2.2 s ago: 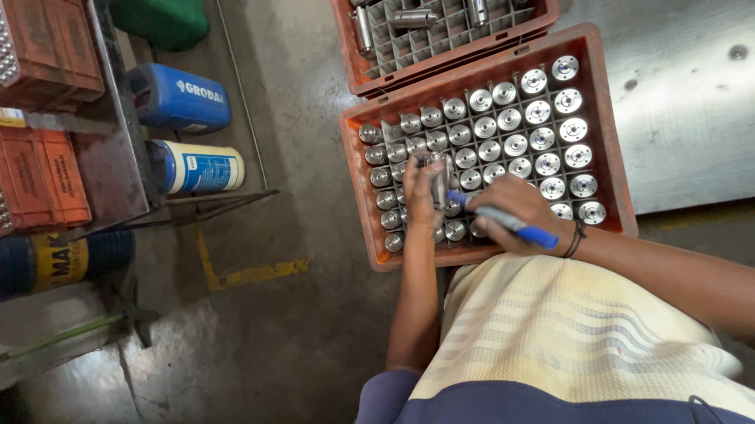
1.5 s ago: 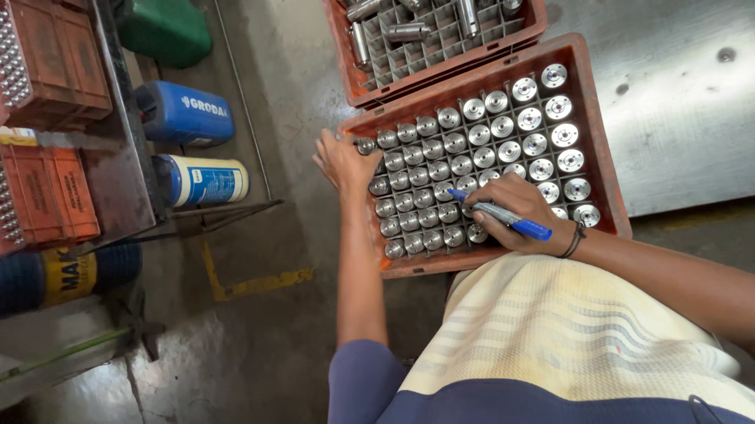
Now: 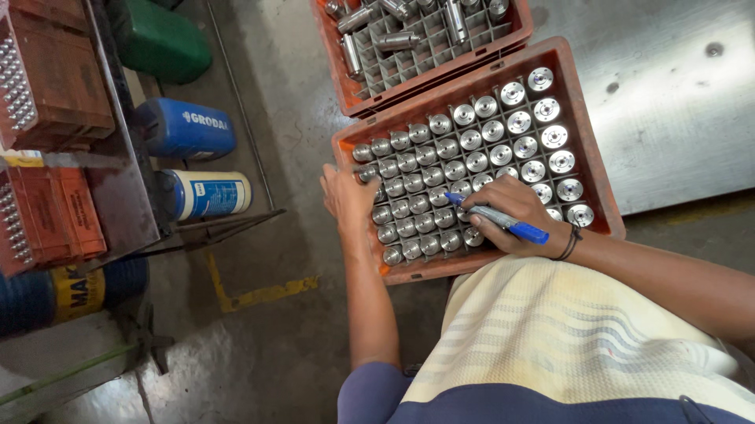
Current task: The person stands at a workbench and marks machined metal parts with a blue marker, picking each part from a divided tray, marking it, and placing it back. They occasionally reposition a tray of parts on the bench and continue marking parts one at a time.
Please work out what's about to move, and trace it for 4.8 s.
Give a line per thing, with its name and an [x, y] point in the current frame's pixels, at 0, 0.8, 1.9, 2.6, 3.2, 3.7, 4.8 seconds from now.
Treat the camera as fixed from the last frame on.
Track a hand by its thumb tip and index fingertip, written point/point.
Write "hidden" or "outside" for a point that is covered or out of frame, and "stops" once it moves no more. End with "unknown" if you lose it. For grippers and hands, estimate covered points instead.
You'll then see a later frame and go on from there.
blue marker: [498, 218] [495, 223] [497, 219] [487, 229] [579, 188] [690, 206] [625, 242]
machined metal cylinder: [367, 173] [434, 193] [369, 173] stops
machined metal cylinder: [374, 193] [374, 193] [354, 193] [424, 201] [371, 197] [377, 192] [377, 192]
machined metal cylinder: [532, 171] [532, 171] [532, 171] [532, 171] [534, 171] [535, 171] [538, 185]
left hand: [376, 182]/[359, 170] [419, 174]/[427, 168] [353, 199]/[348, 180] [415, 186]/[417, 174] [375, 201]/[365, 185] [544, 179]/[516, 168] [534, 164]/[531, 160]
right hand: [474, 219]/[467, 208] [471, 222]/[464, 212] [473, 220]/[468, 209] [463, 230]/[458, 221] [550, 178]/[546, 167] [653, 196]/[647, 185] [598, 231]/[595, 218]

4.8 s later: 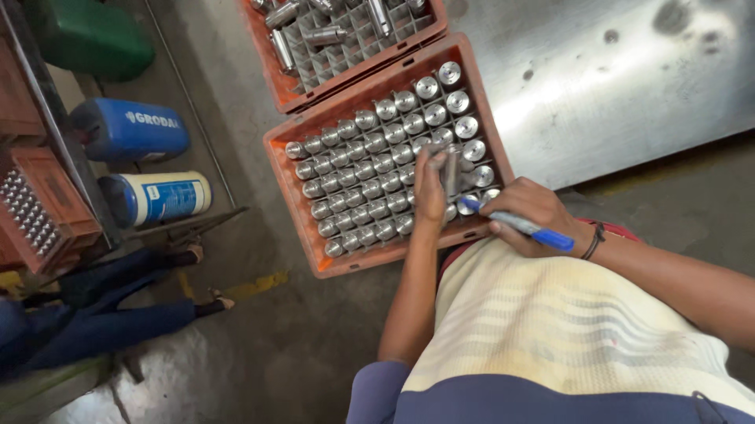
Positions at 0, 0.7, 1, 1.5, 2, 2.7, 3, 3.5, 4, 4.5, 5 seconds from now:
blue marker: [517, 223] [569, 169] [533, 189] [547, 184] [556, 162] [533, 188] [544, 163] [557, 161] [533, 180] [549, 163] [552, 155]
machined metal cylinder: [452, 174] hidden hidden hidden [455, 158] stops
machined metal cylinder: [474, 151] [446, 148] [461, 151] [454, 149] [478, 149] stops
machined metal cylinder: [441, 138] [441, 138] [441, 138] [441, 137] [440, 137] [458, 156] [435, 143] [439, 141] [443, 138] stops
machined metal cylinder: [466, 127] [466, 127] [466, 127] [466, 127] [466, 127] [466, 127] [466, 127] [444, 132] [458, 148] [468, 125] [468, 125]
left hand: [448, 155]/[447, 150] [469, 153]/[454, 136] [444, 131]/[465, 122] [472, 145]/[461, 140] [447, 147]/[425, 131] [456, 135]/[447, 124] [451, 147]/[431, 137] [456, 130]/[438, 115] [448, 128]/[451, 120] [460, 139]/[441, 120] [294, 98]/[241, 83]
right hand: [496, 214]/[493, 203] [538, 164]/[532, 154] [505, 185]/[499, 180] [516, 184]/[512, 177] [526, 163]/[521, 153] [505, 190]/[498, 183] [515, 163]/[510, 153] [524, 159]/[520, 148] [509, 179]/[503, 173] [523, 163]/[517, 151] [522, 156]/[519, 143]

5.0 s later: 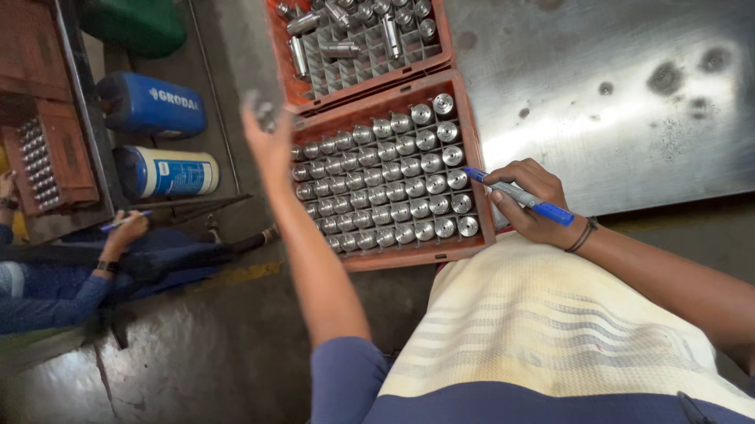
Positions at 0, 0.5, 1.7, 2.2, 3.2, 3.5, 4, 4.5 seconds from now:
blue marker: [519, 196] [526, 193] [546, 189] [536, 187] [510, 198] [501, 211] [530, 184] [528, 178]
machined metal cylinder: [426, 139] [426, 139] [426, 139] [426, 139] [445, 166] [444, 161] [428, 134] [428, 134]
left hand: [296, 108]/[250, 87] [204, 152]/[139, 162] [210, 132]/[115, 121] [395, 130]/[382, 119] [431, 143]/[442, 139] [441, 145]/[441, 135] [300, 90]/[298, 68] [115, 54]/[77, 49]
right hand: [493, 192]/[491, 180] [500, 190]/[497, 178] [519, 183]/[515, 171] [508, 183]/[507, 172] [484, 195]/[481, 184] [481, 207]/[475, 195] [505, 180]/[502, 167] [503, 176]/[500, 163]

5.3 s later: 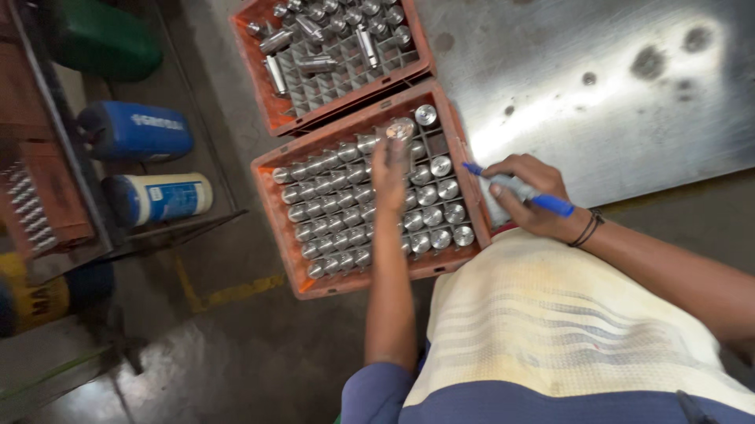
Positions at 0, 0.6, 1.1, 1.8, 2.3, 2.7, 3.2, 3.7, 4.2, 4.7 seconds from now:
blue marker: [519, 188] [499, 219] [514, 197] [485, 229] [498, 218] [507, 204] [493, 217] [500, 217] [522, 199] [512, 225]
machined metal cylinder: [400, 137] [437, 177] [433, 142] stops
machined metal cylinder: [404, 127] [404, 127] [404, 127] [433, 170] [412, 152] [410, 124] [405, 128] stops
machined metal cylinder: [425, 114] [425, 114] [425, 114] [425, 114] [425, 114] [425, 114] [442, 160] [425, 152] [426, 115] [426, 115]
machined metal cylinder: [432, 216] [432, 216] [432, 216] [432, 216] [432, 216] [432, 216] [432, 216] [432, 216] [432, 216] [407, 213]
left hand: [401, 144]/[399, 130] [436, 158]/[434, 147] [423, 145]/[404, 130] [416, 155]/[438, 147] [414, 145]/[408, 136] [432, 129]/[411, 113] [422, 142]/[440, 139] [425, 140]/[424, 136] [421, 180]/[415, 173] [410, 216]/[403, 191]
right hand: [489, 190]/[485, 179] [476, 212]/[472, 204] [487, 196]/[484, 184] [467, 224]/[460, 214] [475, 214]/[468, 205] [482, 202]/[478, 192] [470, 216]/[464, 208] [478, 210]/[473, 203] [496, 195]/[493, 182] [482, 225]/[477, 214]

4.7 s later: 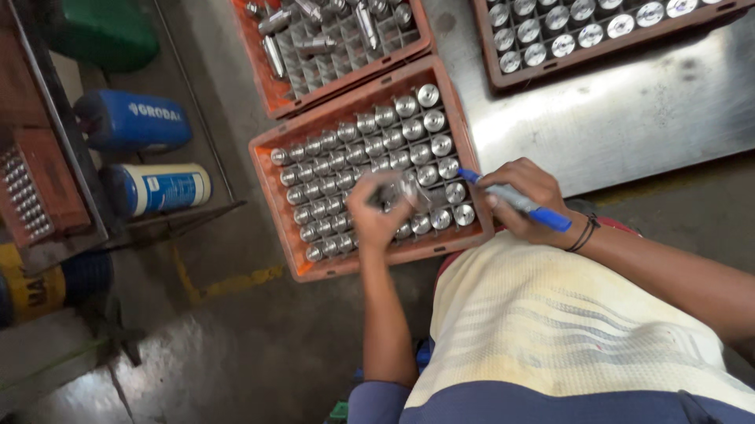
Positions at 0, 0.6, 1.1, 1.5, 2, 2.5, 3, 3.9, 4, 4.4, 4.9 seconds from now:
blue marker: [514, 199] [489, 241] [516, 214] [504, 238] [505, 231] [520, 210] [489, 227] [526, 213] [523, 214] [497, 233] [502, 235]
machined metal cylinder: [408, 191] [428, 198] [436, 199] stops
machined metal cylinder: [455, 192] [455, 192] [455, 192] [427, 184] [437, 191] [456, 192] stops
machined metal cylinder: [440, 219] [440, 219] [440, 219] [440, 219] [440, 219] [439, 218] [427, 195] [443, 220] stops
machined metal cylinder: [464, 214] [464, 214] [464, 214] [464, 214] [464, 214] [464, 214] [464, 214] [464, 214] [465, 214] [434, 188] [431, 200]
left hand: [411, 194]/[404, 170] [426, 179]/[422, 167] [458, 206]/[437, 187] [420, 172]/[428, 164] [435, 172]/[434, 153] [444, 220]/[430, 201] [411, 176]/[430, 169] [465, 228]/[448, 211] [472, 226]/[452, 209] [422, 176]/[436, 166] [422, 185]/[426, 173]
right hand: [484, 200]/[479, 188] [467, 234]/[462, 225] [490, 210]/[486, 198] [483, 229]/[477, 219] [479, 229]/[474, 218] [494, 206]/[490, 193] [467, 228]/[462, 219] [499, 210]/[494, 200] [498, 210]/[493, 198] [475, 228]/[470, 220] [479, 238]/[473, 229]

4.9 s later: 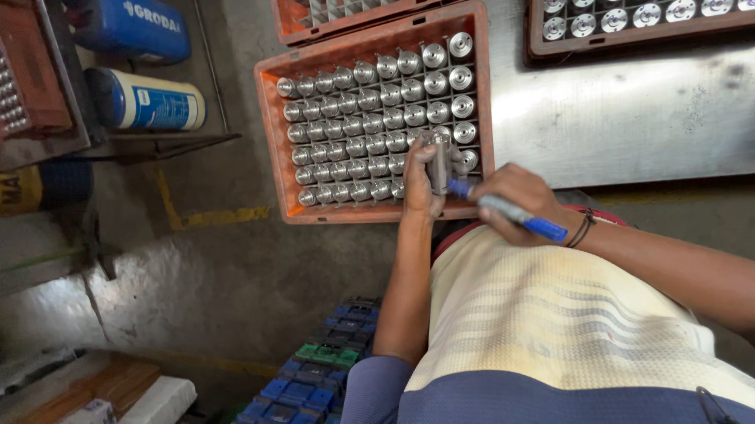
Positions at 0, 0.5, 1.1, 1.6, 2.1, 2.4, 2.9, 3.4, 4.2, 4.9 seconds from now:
blue marker: [507, 211] [553, 158] [504, 119] hidden hidden hidden [97, 54] outside outside outside
orange divided tray of metal parts: [377, 120] [377, 120] [385, 135] [339, 164] [256, 130] [204, 116] [64, 95] outside outside outside
machined metal cylinder: [440, 163] [466, 186] hidden hidden hidden hidden hidden hidden hidden hidden
left hand: [434, 144]/[440, 134] [434, 183]/[433, 169] [297, 148]/[291, 130] [290, 205]/[305, 194] [224, 128]/[249, 113] [184, 118]/[203, 108] [34, 126]/[43, 127] outside [9, 122]/[11, 137] outside
right hand: [483, 210]/[479, 199] [527, 154]/[523, 142] [482, 114]/[501, 95] [362, 139]/[373, 128] [258, 83]/[266, 68] [205, 57]/[211, 43] [86, 52]/[88, 36] outside outside outside

